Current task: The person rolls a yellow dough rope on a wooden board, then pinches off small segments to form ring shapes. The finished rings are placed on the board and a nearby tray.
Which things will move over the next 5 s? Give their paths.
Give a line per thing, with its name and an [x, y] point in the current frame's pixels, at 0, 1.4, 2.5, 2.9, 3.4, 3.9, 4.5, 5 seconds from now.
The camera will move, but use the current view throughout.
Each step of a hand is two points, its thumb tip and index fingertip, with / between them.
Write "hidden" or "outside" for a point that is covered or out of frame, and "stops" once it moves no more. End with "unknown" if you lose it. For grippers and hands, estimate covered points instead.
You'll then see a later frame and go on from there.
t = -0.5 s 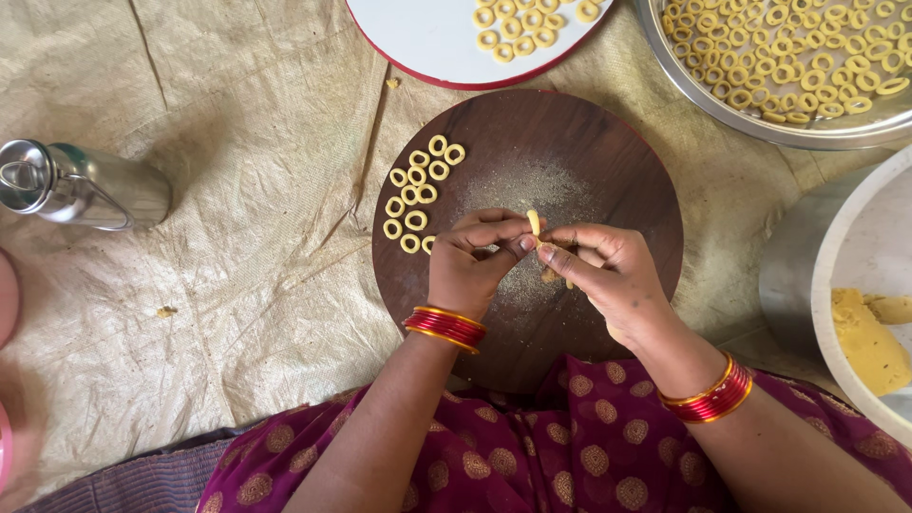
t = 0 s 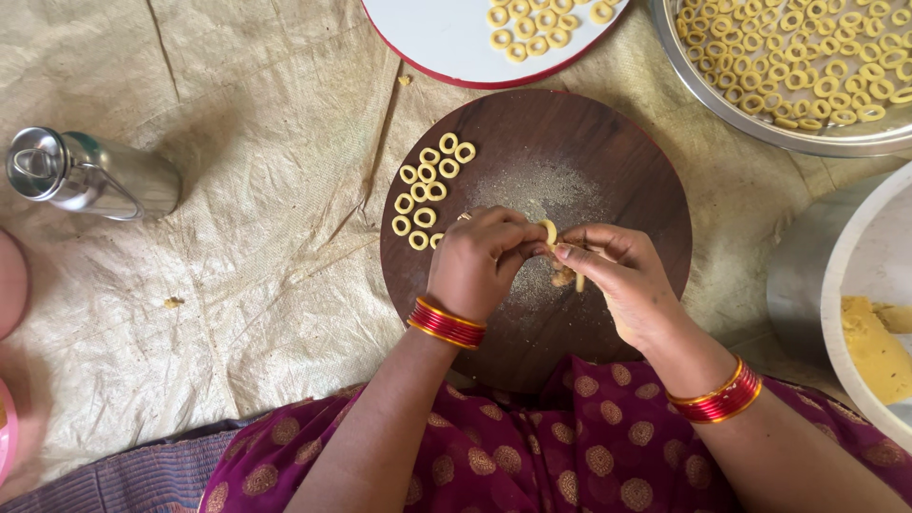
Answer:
yellow dough rope: [579, 274] [594, 261] [593, 260] [581, 253] [540, 254] [549, 235] [578, 229] [564, 245]
yellow dough ring: [549, 232] [459, 214] hidden hidden [449, 215] stops
left hand: [538, 245]/[539, 235] [461, 223]/[458, 219] [446, 244]/[465, 228] [502, 226]/[502, 211] [531, 239]/[519, 207] [514, 227]/[516, 216] [547, 264]/[555, 265] [534, 235]/[542, 224]
right hand: [564, 249]/[550, 246] [588, 235]/[577, 234] [587, 236]/[575, 238] [584, 228]/[562, 234] [592, 221]/[548, 231] [561, 258]/[554, 244] [572, 235]/[572, 208] [564, 251]/[559, 225]

